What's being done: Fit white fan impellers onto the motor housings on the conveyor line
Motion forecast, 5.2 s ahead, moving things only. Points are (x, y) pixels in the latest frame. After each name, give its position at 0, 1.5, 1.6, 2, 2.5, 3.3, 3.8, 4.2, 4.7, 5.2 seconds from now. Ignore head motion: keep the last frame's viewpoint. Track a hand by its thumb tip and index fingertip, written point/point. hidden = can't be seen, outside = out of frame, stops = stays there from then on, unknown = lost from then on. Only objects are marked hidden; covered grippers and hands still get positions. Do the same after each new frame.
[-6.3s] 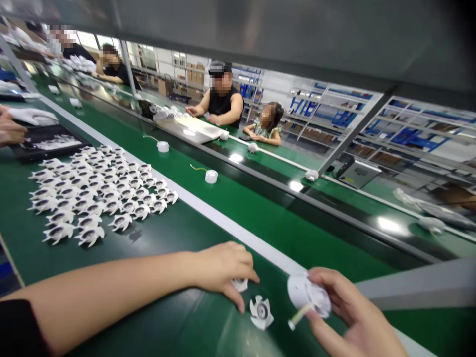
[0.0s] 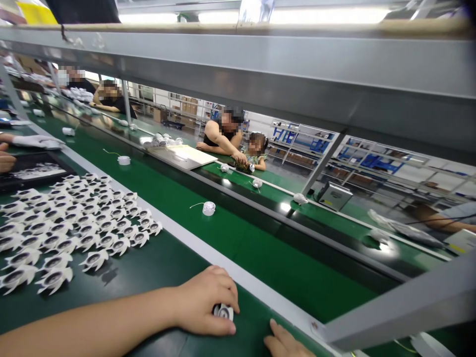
white motor housing with wire: hidden hidden (303, 326) (223, 312) (221, 312) (280, 255) stops
left hand: (238, 344)/(241, 318) (230, 352)/(250, 293) (233, 337)/(249, 284) (233, 297)/(239, 282) (230, 307)/(238, 290) (231, 283)/(233, 272) (239, 303)/(240, 295) unknown

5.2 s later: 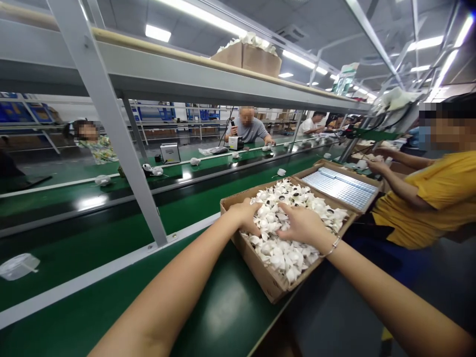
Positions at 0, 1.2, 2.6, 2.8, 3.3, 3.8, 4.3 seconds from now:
handful of white fan impellers: (271, 218) (270, 216) (183, 237) (102, 302) (54, 344) outside outside
left hand: (261, 239)/(263, 205) (264, 232)/(268, 207) (167, 264)/(179, 243) (77, 337)/(109, 296) outside/(50, 323) outside/(41, 329) outside/(51, 319)
right hand: (279, 231)/(279, 205) (275, 228)/(276, 202) (186, 258)/(189, 226) (103, 328)/(112, 280) outside/(53, 318) outside/(25, 329) outside/(176, 311)

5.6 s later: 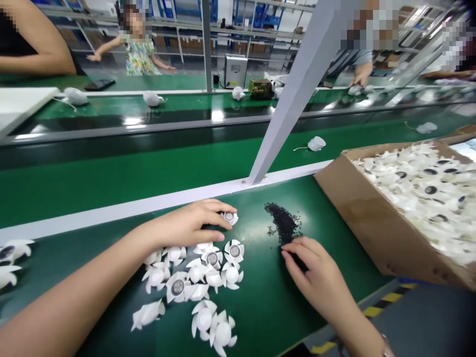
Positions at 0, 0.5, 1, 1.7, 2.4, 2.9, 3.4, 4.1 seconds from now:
white fan impeller: (229, 217) (215, 221) (214, 218) (213, 219) (215, 222) hidden hidden hidden
white motor housing with wire: (317, 144) (317, 144) (317, 144) hidden hidden (202, 229) (212, 231) (69, 201)
white fan impeller: hidden hidden hidden hidden hidden hidden (167, 239) (193, 224)
left hand: (224, 240)/(235, 234) (216, 229)/(224, 218) (209, 224)/(213, 214) (212, 226)/(214, 210) (213, 230)/(217, 213) (214, 210)/(215, 200) (208, 216)/(209, 206) (194, 237)/(201, 228)
right hand: (290, 252)/(284, 249) (278, 247)/(272, 250) (222, 218)/(223, 223) (221, 227)/(217, 224) (281, 160)/(287, 159) (224, 229)/(218, 223) (228, 229)/(222, 224) (273, 212)/(275, 219)

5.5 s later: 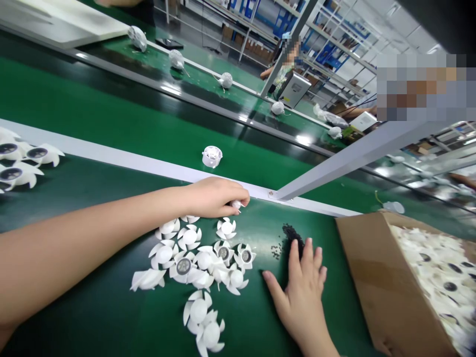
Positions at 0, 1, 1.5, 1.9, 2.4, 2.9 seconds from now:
white fan impeller: (237, 204) (237, 204) (238, 205) (234, 213) (224, 213) (226, 208)
left hand: (238, 211)/(243, 208) (238, 212)/(244, 208) (237, 208)/(251, 207) (230, 223)/(249, 216) (223, 226)/(242, 209) (226, 221)/(239, 205)
right hand: (266, 270)/(291, 240) (265, 270)/(286, 239) (283, 266)/(293, 242) (288, 252)/(284, 250) (283, 216)/(282, 222) (236, 211)/(236, 214)

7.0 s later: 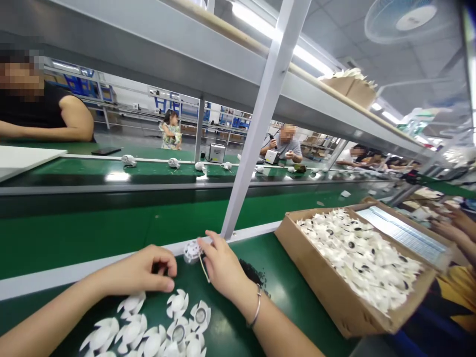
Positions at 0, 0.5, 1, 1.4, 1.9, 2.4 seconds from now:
white motor housing with wire: (193, 251) (196, 238) stops
white fan impeller: (177, 303) (179, 290) (183, 277) (179, 277) (179, 277) (178, 272)
left hand: (175, 291)/(172, 282) (169, 301)/(184, 297) (176, 289)/(174, 290) (182, 289)/(178, 289) (180, 288)/(178, 287) (178, 289)/(189, 248)
right hand: (206, 261)/(198, 245) (222, 244)/(216, 239) (231, 247)/(227, 251) (244, 268)/(242, 276) (240, 275)/(236, 284) (198, 274)/(197, 279)

